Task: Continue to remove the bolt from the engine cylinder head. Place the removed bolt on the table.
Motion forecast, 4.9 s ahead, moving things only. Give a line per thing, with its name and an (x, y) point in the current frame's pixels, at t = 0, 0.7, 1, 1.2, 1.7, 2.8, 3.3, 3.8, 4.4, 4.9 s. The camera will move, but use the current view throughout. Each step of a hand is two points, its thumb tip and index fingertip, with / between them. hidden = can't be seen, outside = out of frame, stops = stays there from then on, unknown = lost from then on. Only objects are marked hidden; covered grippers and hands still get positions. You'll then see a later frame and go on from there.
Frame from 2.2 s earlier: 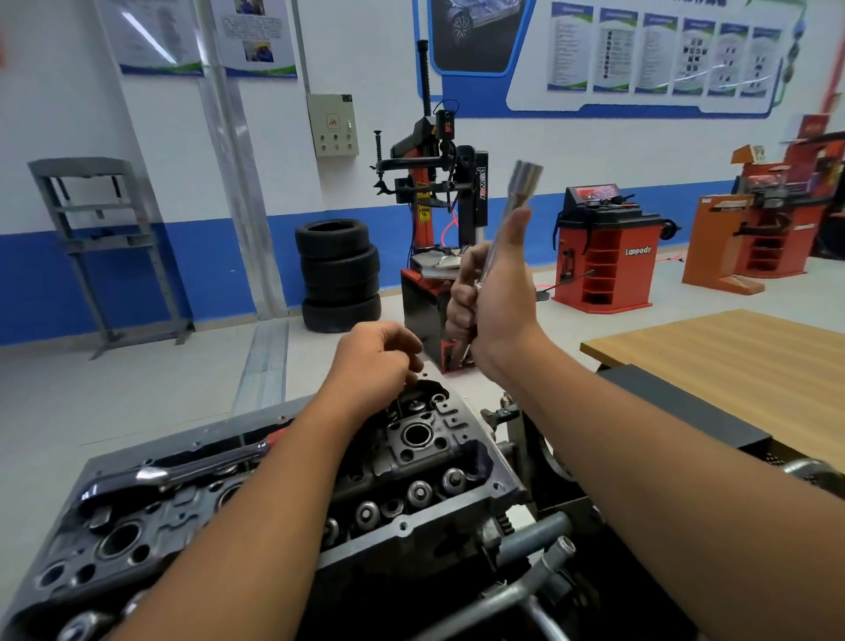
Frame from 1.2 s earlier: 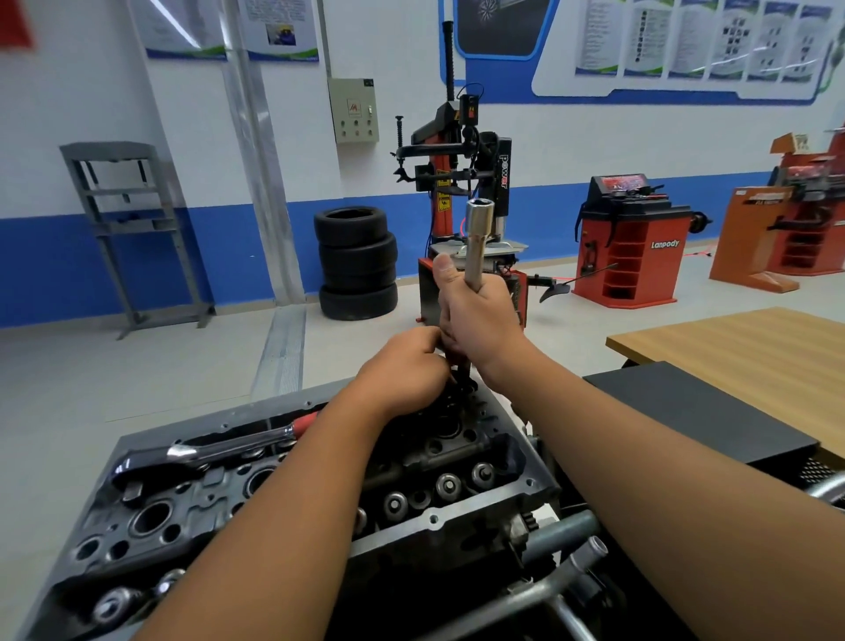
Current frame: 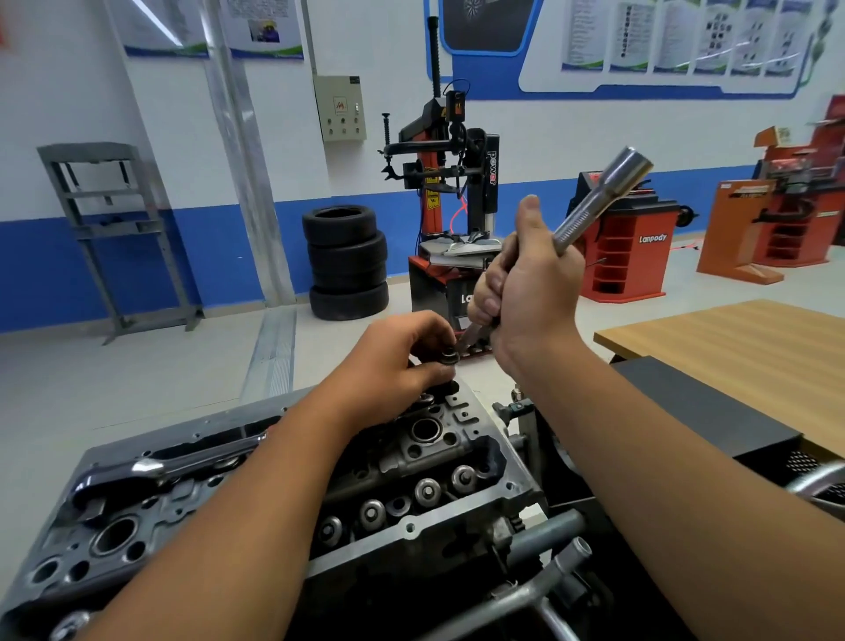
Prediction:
chrome socket extension bar with bit: (552, 248) (626, 311) (815, 349) outside outside outside outside (376, 295) outside (176, 365)
red-handled ratchet wrench: (211, 456) (211, 456) (211, 456) (211, 456) (211, 456) (211, 456) (211, 456) (211, 456) (277, 421) (476, 311)
long dark cylinder head bolt: (449, 366) (559, 348) (737, 364) outside outside outside hidden hidden hidden hidden
left hand: (447, 371)/(456, 350) (568, 294)/(580, 271) (723, 295)/(728, 283) outside outside outside outside (396, 343)/(387, 300) outside (214, 373)/(199, 365)
right hand: (529, 199)/(516, 264) (582, 266)/(579, 307) (736, 308)/(762, 328) outside outside outside outside (336, 236)/(337, 275) (252, 415)/(296, 404) (451, 239)/(450, 264)

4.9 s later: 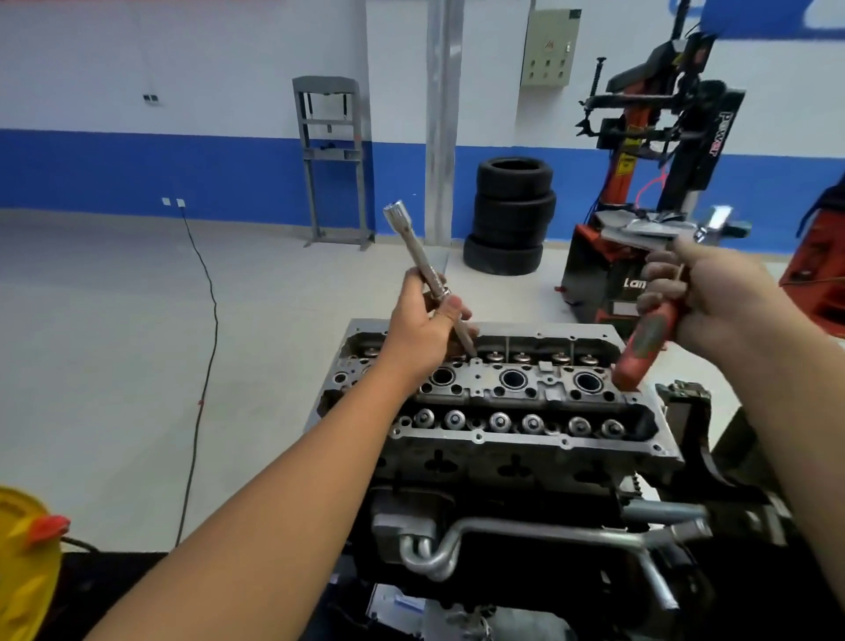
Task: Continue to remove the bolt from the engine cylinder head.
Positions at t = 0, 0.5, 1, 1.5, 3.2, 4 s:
chrome socket extension bar with bit: (432, 280) (470, 276) (481, 278) (485, 285) (498, 264) (490, 286)
red-handled ratchet wrench: (671, 299) (684, 346) (641, 369) (602, 253) (572, 293) (596, 219)
left hand: (451, 292)/(446, 284) (485, 300)/(482, 287) (489, 314)/(490, 298) (495, 326)/(492, 309) (517, 219)/(522, 239) (541, 240)/(542, 230)
right hand: (670, 229)/(663, 252) (681, 231)/(669, 252) (603, 274)/(606, 274) (523, 209)/(520, 167) (587, 297)/(582, 252) (617, 207)/(627, 213)

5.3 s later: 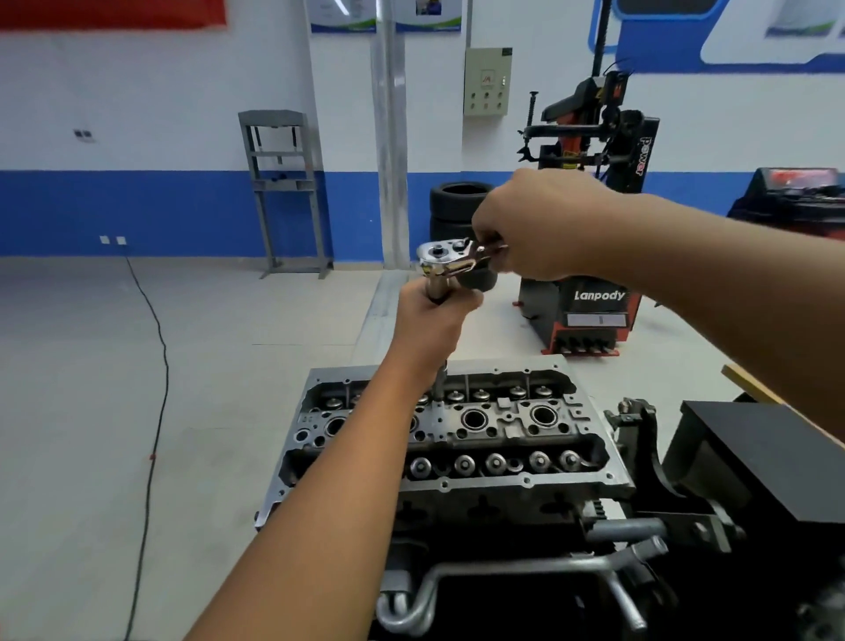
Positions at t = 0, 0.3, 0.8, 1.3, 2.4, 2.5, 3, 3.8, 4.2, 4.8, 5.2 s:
chrome socket extension bar with bit: (437, 333) (437, 335) (448, 331) (442, 330) (435, 326) (428, 331) (438, 335) (443, 332) (445, 335) (427, 323) (420, 325)
red-handled ratchet wrench: (508, 246) (530, 327) (522, 342) (495, 331) (513, 317) (519, 252) (542, 285) (536, 283) (545, 292) (503, 217) (547, 355)
left hand: (478, 302)/(471, 318) (464, 302)/(469, 319) (469, 293)/(483, 298) (468, 293)/(478, 292) (459, 298)/(464, 313) (460, 299)/(448, 319) (467, 301)/(459, 316) (472, 300)/(456, 322) (457, 308)/(471, 317) (433, 319)/(447, 312) (433, 329)/(428, 314)
right hand: (496, 254)/(495, 251) (496, 321)/(501, 304) (485, 327)/(500, 313) (467, 333)/(489, 321) (495, 314)/(495, 310) (524, 264)/(494, 267) (492, 282)/(444, 223) (473, 272)/(430, 231) (496, 280)/(466, 249) (468, 219)/(427, 177) (495, 347)/(483, 305)

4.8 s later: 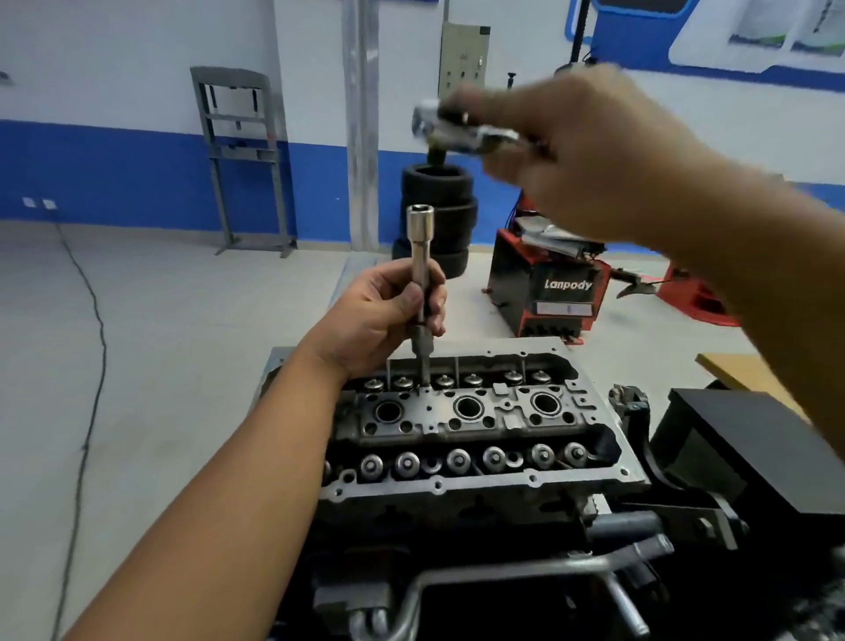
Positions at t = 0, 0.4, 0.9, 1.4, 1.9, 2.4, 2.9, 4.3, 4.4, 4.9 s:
chrome socket extension bar with bit: (421, 293) (413, 294) (413, 298) (423, 302) (431, 295) (438, 293) (420, 296) (442, 294) stops
red-handled ratchet wrench: (541, 148) (558, 334) (555, 393) (569, 397) stops
left hand: (429, 288)/(445, 281) (430, 299)/(422, 282) (422, 298)/(435, 289) (427, 302)/(443, 284) (435, 326)/(442, 304) (430, 338)/(444, 315) (425, 346)/(447, 338) (441, 342)/(449, 321) (437, 338)/(450, 322) (431, 345)/(444, 330)
right hand: (485, 157)/(438, 95) (496, 325)/(482, 277) (496, 375)/(481, 354) (394, 222)/(402, 219) (426, 218)/(425, 230) (458, 207)/(432, 234) (427, 209)/(387, 248) (459, 214)/(431, 238) (465, 218)/(435, 238) (461, 213)/(442, 238)

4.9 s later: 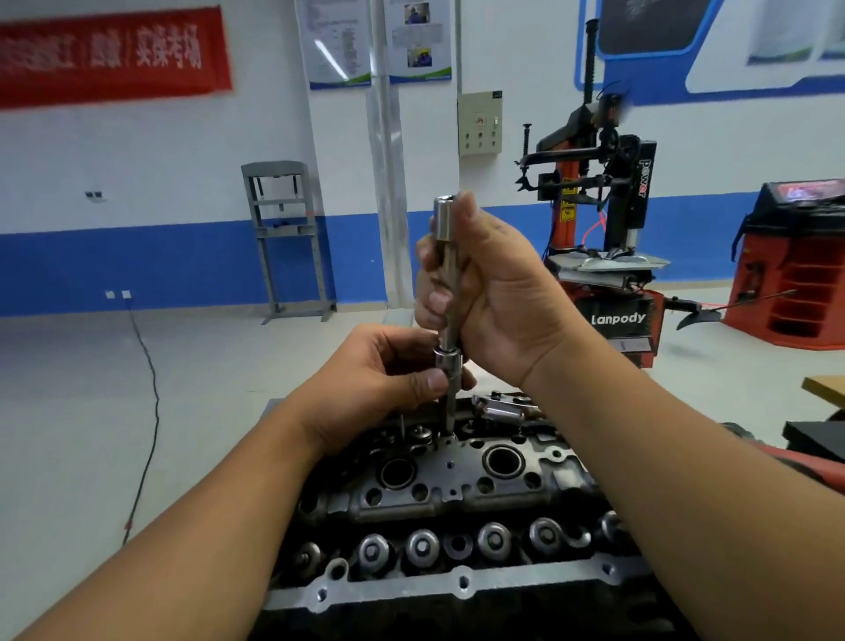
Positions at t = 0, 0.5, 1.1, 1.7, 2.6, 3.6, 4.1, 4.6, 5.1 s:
chrome socket extension bar with bit: (448, 312) (429, 310) (429, 310) (432, 310) (442, 308) (440, 311) (436, 312) stops
left hand: (446, 381)/(461, 361) (441, 376)/(454, 368) (445, 380)/(450, 363) (439, 383)/(449, 369) (447, 374)/(452, 351) (454, 399)/(450, 367) (446, 384)/(447, 375) (442, 381)/(446, 362) (451, 384)/(460, 373)
right hand: (452, 196)/(438, 238) (428, 188)/(381, 243) (434, 176)/(387, 245) (436, 187)/(390, 245) (450, 196)/(421, 241) (446, 192)/(400, 245) (440, 191)/(403, 247) (438, 198)/(384, 251) (435, 199)/(393, 260)

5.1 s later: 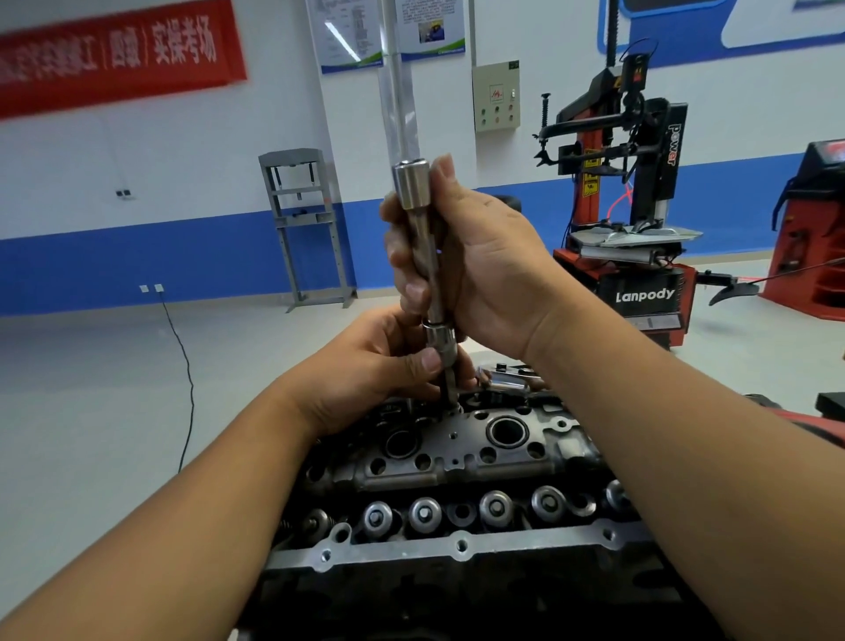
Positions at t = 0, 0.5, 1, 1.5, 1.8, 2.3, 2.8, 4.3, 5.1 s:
left hand: (454, 354)/(463, 343) (453, 359)/(475, 341) (461, 347)/(467, 334) (452, 349)/(456, 327) (440, 351)/(449, 336) (448, 332)/(466, 322) (449, 334)/(465, 323) (449, 358)/(472, 347) (452, 349)/(454, 331)
right hand: (430, 164)/(388, 228) (439, 161)/(393, 216) (449, 150)/(407, 211) (421, 173)/(407, 213) (431, 160)/(387, 218) (419, 178)/(393, 233) (426, 169)/(411, 207) (402, 188)/(416, 220) (418, 181)/(405, 225)

